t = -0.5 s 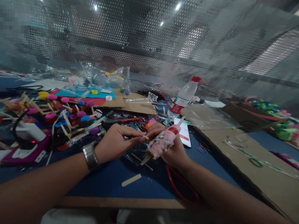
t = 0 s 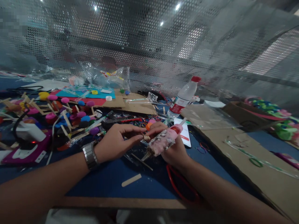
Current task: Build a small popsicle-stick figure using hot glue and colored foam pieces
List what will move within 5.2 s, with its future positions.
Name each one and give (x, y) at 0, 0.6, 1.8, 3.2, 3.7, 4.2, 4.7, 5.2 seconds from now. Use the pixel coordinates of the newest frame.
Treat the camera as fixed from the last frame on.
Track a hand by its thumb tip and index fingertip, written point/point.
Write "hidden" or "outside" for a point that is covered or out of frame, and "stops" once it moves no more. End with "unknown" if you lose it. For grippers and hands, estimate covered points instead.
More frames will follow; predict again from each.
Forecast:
pink hot glue gun: (163, 142) (174, 128) (174, 128) (171, 135) (170, 135) (171, 135) (167, 139) (167, 137)
stack of popsicle sticks: (146, 137) (153, 124) (151, 125) (149, 131) (147, 132) (147, 127) (144, 129) (144, 128)
stack of popsicle sticks: hidden hidden (128, 131) (140, 133) (131, 117) (126, 128) hidden hidden
left hand: (146, 136)/(148, 132) (141, 125)/(134, 131) (129, 132)/(134, 123) (135, 133)/(136, 129) (129, 117)/(131, 115) (131, 119)/(133, 116) (140, 132)/(141, 133) (135, 119)/(134, 123)
right hand: (149, 139)/(149, 140) (153, 132)/(155, 129) (149, 132)/(154, 129) (146, 141)/(154, 132) (146, 142)/(153, 136) (148, 138)/(150, 135) (146, 141)/(148, 136) (146, 140)/(149, 135)

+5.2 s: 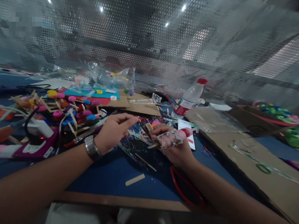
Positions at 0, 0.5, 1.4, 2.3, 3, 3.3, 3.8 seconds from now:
pink hot glue gun: (172, 138) (181, 130) (181, 133) (183, 135) (187, 135) stops
stack of popsicle sticks: (149, 128) (157, 121) (152, 129) stops
stack of popsicle sticks: hidden hidden (134, 124) (137, 124) (138, 128) (138, 125) (143, 130)
left hand: (141, 119)/(139, 123) (133, 110)/(129, 113) (142, 124)/(144, 125) (143, 123)/(138, 126) (150, 130)/(142, 125) (145, 124)/(146, 129) (149, 132)/(151, 128)
right hand: (151, 140)/(153, 135) (153, 131)/(157, 124) (153, 135)/(157, 130) (153, 136)/(158, 133) (157, 133)/(158, 130) (154, 133)/(159, 132) (154, 134)/(158, 133)

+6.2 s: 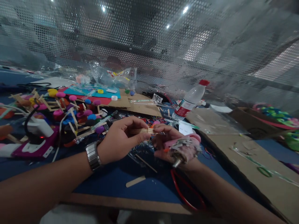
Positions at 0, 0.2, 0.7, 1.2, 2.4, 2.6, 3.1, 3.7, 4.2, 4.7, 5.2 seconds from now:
pink hot glue gun: (185, 149) (185, 149) (188, 145) (186, 137) (178, 134) stops
stack of popsicle sticks: (153, 130) (153, 130) (155, 127) (171, 115) (163, 116) stops
stack of popsicle sticks: (141, 131) (141, 132) (141, 128) (138, 124) (145, 130) (145, 130) (145, 130) (146, 131) stops
left hand: (152, 136)/(148, 131) (153, 136)/(148, 131) (150, 134)/(146, 127) (146, 126)/(142, 122) (143, 128)/(147, 128) (143, 128)/(147, 129) (143, 128)/(147, 129) stops
right hand: (153, 156)/(155, 132) (158, 154)/(156, 135) (160, 144)/(159, 132) (163, 134)/(169, 120) (159, 134)/(162, 120) (159, 134)/(162, 121) stops

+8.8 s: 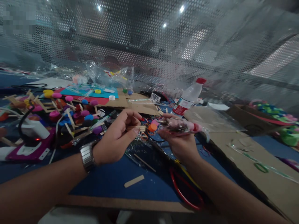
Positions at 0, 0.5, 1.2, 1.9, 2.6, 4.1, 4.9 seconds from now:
pink hot glue gun: (180, 126) (191, 139) (186, 151) (184, 151) (182, 152) stops
stack of popsicle sticks: (162, 114) (161, 129) (156, 139) (156, 140) (156, 143) stops
stack of popsicle sticks: (142, 129) (141, 129) (145, 136) (146, 138) (146, 140) stops
left hand: (140, 127)/(141, 120) (141, 127)/(142, 124) (146, 135)/(147, 135) (145, 138)/(148, 137) (147, 141)/(149, 140) stops
right hand: (156, 130)/(163, 118) (162, 138)/(159, 138) (168, 158)/(157, 147) (166, 158)/(158, 148) (171, 165)/(159, 154) (169, 163)/(158, 155) (167, 164)/(159, 155)

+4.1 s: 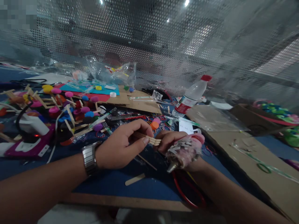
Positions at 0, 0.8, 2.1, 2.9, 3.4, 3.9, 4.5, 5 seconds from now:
pink hot glue gun: (185, 151) (185, 151) (184, 149) (183, 149) (192, 144) (185, 139) (184, 141) (187, 138)
stack of popsicle sticks: (148, 139) (148, 139) (148, 139) (147, 138) (145, 136) (148, 139) (150, 131) (150, 128)
left hand: (150, 140)/(151, 139) (151, 140)/(151, 140) (152, 141)/(152, 139) (153, 140)/(151, 139) (151, 137)/(151, 136) (155, 141)/(153, 138) (156, 150)/(152, 115) (156, 144)/(152, 112)
right hand: (172, 163)/(161, 154) (170, 163)/(161, 154) (172, 161)/(162, 152) (170, 158)/(161, 152) (167, 153)/(167, 135) (158, 152)/(161, 142) (159, 150)/(159, 141) (159, 143)/(162, 141)

